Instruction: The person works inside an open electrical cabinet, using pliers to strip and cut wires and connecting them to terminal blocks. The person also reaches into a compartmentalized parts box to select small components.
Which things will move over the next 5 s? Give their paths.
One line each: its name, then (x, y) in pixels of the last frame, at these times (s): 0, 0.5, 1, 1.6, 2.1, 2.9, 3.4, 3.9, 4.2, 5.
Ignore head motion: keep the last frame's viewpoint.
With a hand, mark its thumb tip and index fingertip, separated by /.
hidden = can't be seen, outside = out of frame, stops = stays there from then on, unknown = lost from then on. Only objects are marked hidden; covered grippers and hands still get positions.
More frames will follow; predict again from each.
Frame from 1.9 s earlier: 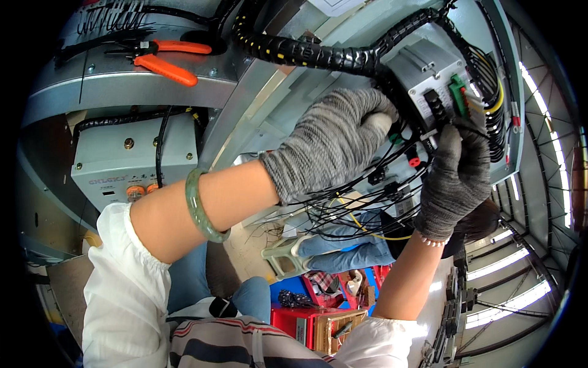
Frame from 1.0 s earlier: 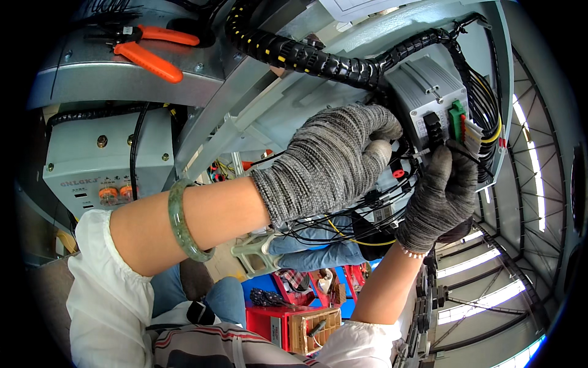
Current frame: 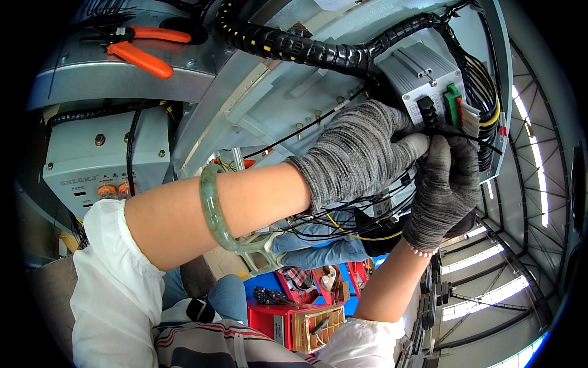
orange-handled wire stripping pliers: (133, 41) (133, 41) (133, 41) (133, 41) (133, 41) (143, 19) (432, 279) (423, 225) (396, 207) (395, 188)
black wire pair with white sleeves: (436, 132) (425, 138) (419, 151) (416, 158) (416, 159) (401, 154) (399, 145) (397, 141) (394, 144) (383, 145)
left hand: (423, 148)/(413, 137) (389, 125)/(390, 122) (406, 164)/(410, 144) (397, 170)/(395, 152) (399, 165)/(395, 156) (385, 159)/(381, 150) (390, 155)/(380, 144) (385, 151)/(379, 145) (385, 154)/(377, 146) (381, 169)/(380, 157)
right hand: (438, 139)/(441, 134) (440, 136)/(445, 128) (415, 157)/(419, 149) (413, 162)/(408, 157) (478, 218)/(486, 203) (201, 73)/(205, 38) (395, 278)/(393, 235) (401, 241)/(382, 190) (362, 214)/(388, 195) (365, 192)/(394, 173)

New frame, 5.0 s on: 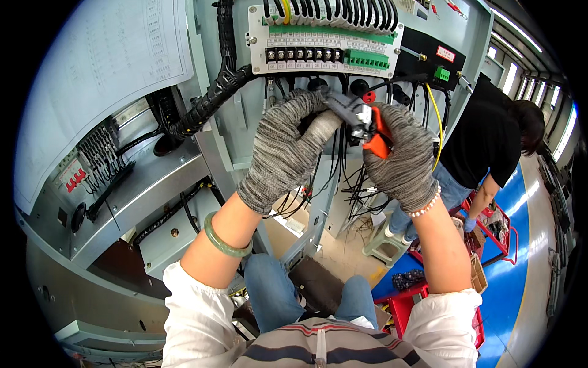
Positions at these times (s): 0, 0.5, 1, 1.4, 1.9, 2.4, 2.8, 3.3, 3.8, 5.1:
orange-handled wire stripping pliers: (365, 124) (386, 148) (355, 166) (358, 155) (354, 133) (340, 137) (347, 132) (376, 164) (353, 160) (342, 152)
black wire pair with white sleeves: (324, 99) (322, 138) (308, 128) (308, 123) (313, 113) (316, 112) (318, 112) (317, 108) stops
left hand: (338, 120)/(337, 109) (311, 127)/(313, 125) (314, 144)/(311, 125) (316, 131)/(309, 116) (317, 132)/(309, 122) (319, 140)/(313, 132) (326, 141)/(318, 138) (321, 134)/(313, 133) (328, 136)/(316, 132) (323, 136)/(321, 125)
right hand: (363, 144)/(374, 107) (370, 170)/(360, 150) (339, 196)/(326, 161) (337, 182)/(325, 148) (334, 158)/(327, 126) (330, 165)/(330, 127) (333, 161)/(329, 119) (390, 186)/(379, 149) (374, 182)/(363, 146) (365, 171)/(351, 145)

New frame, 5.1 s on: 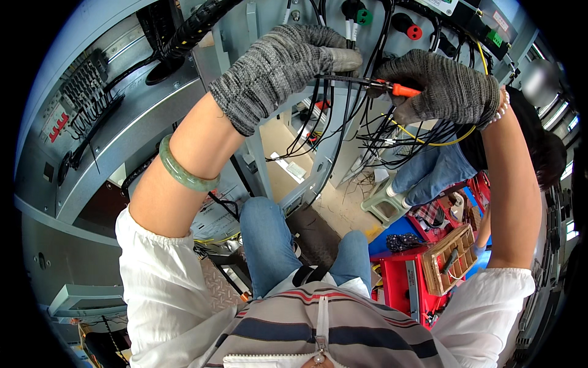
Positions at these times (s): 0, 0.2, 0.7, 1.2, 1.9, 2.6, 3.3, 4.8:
orange-handled wire stripping pliers: (379, 86) (380, 86) (397, 106) (431, 109) (416, 109) (415, 113) (424, 97) (314, 43)
bunch of black wires with white sleeves: (322, 16) (322, 16) (322, 16) (322, 16) (323, 85) (314, 58) (312, 34) hidden
left hand: (356, 64)/(352, 54) (357, 63)/(353, 56) (357, 64)/(348, 64) (270, 70)/(264, 53) (327, 109)/(316, 100) (313, 67)/(316, 77) (313, 47)/(300, 20) (298, 38)/(298, 7)
right hand: (399, 116)/(384, 85) (398, 117)/(387, 85) (417, 134)/(399, 93) (429, 155)/(401, 106) (406, 155)/(385, 104) (408, 157)/(383, 106) (396, 137)/(383, 84) (329, 71)/(328, 1)

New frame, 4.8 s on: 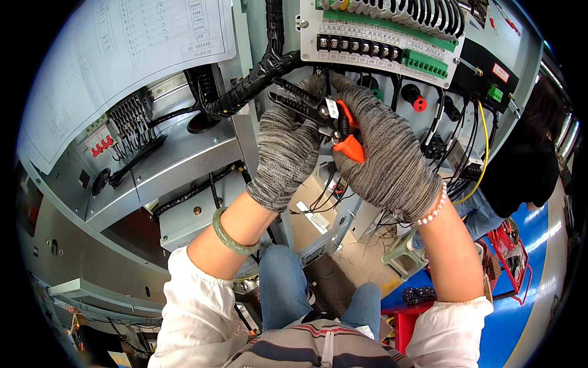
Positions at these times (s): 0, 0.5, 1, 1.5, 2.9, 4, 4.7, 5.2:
orange-handled wire stripping pliers: (331, 121) (331, 116) (325, 123) (389, 138) (414, 161) (384, 122) (368, 119) (363, 118)
left hand: (319, 113)/(320, 83) (322, 114)/(322, 83) (332, 126)/(329, 89) (328, 128)/(319, 110) (337, 110)/(327, 112) (339, 125)/(330, 112) (338, 139)/(328, 110) (336, 129)/(330, 106)
right hand: (343, 146)/(342, 82) (342, 144)/(338, 79) (344, 140)/(335, 83) (377, 176)/(371, 121) (393, 191)/(389, 147) (357, 159)/(362, 108) (344, 156)/(347, 103) (347, 159)/(349, 102)

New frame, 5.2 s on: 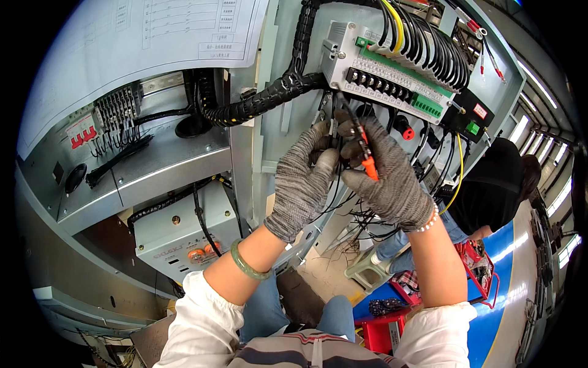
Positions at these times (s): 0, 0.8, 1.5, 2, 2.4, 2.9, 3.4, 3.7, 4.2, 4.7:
orange-handled wire stripping pliers: (362, 143) (390, 171) (389, 171) (389, 168) (388, 167) (383, 163) (383, 162) (378, 160) (383, 161) (372, 158)
left hand: (333, 150)/(327, 127) (334, 141)/(328, 138) (337, 163)/(329, 155) (333, 157)/(330, 156) (338, 158)/(333, 152) (339, 158)/(333, 154) (342, 157)/(335, 156) (338, 155)/(333, 158) (339, 158)/(332, 160) (343, 158)/(336, 159)
right hand: (346, 178)/(350, 127) (371, 209)/(368, 156) (369, 202)/(364, 157) (368, 201)/(363, 155) (369, 199)/(364, 153) (367, 195)/(362, 152) (374, 194)/(355, 151) (364, 193)/(356, 150) (366, 194)/(362, 149) (357, 192)/(355, 149)

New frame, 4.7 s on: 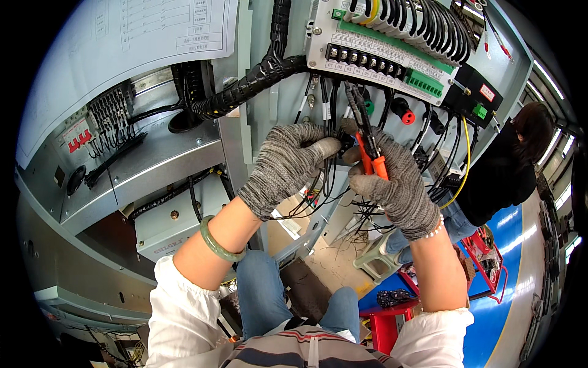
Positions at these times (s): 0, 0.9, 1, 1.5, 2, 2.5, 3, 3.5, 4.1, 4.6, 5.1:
orange-handled wire stripping pliers: (368, 144) (366, 132) (364, 133) (385, 174) (377, 186) (345, 192) (333, 195) (376, 196) (398, 169) (374, 137) (369, 132)
right hand: (351, 182)/(351, 135) (355, 170)/(346, 132) (354, 172)/(344, 133) (395, 211)/(382, 175) (365, 207)/(357, 199) (332, 193)/(320, 189) (312, 189)/(329, 183) (371, 217)/(375, 198) (377, 190)/(373, 178) (349, 158)/(344, 129) (349, 159)/(344, 126)

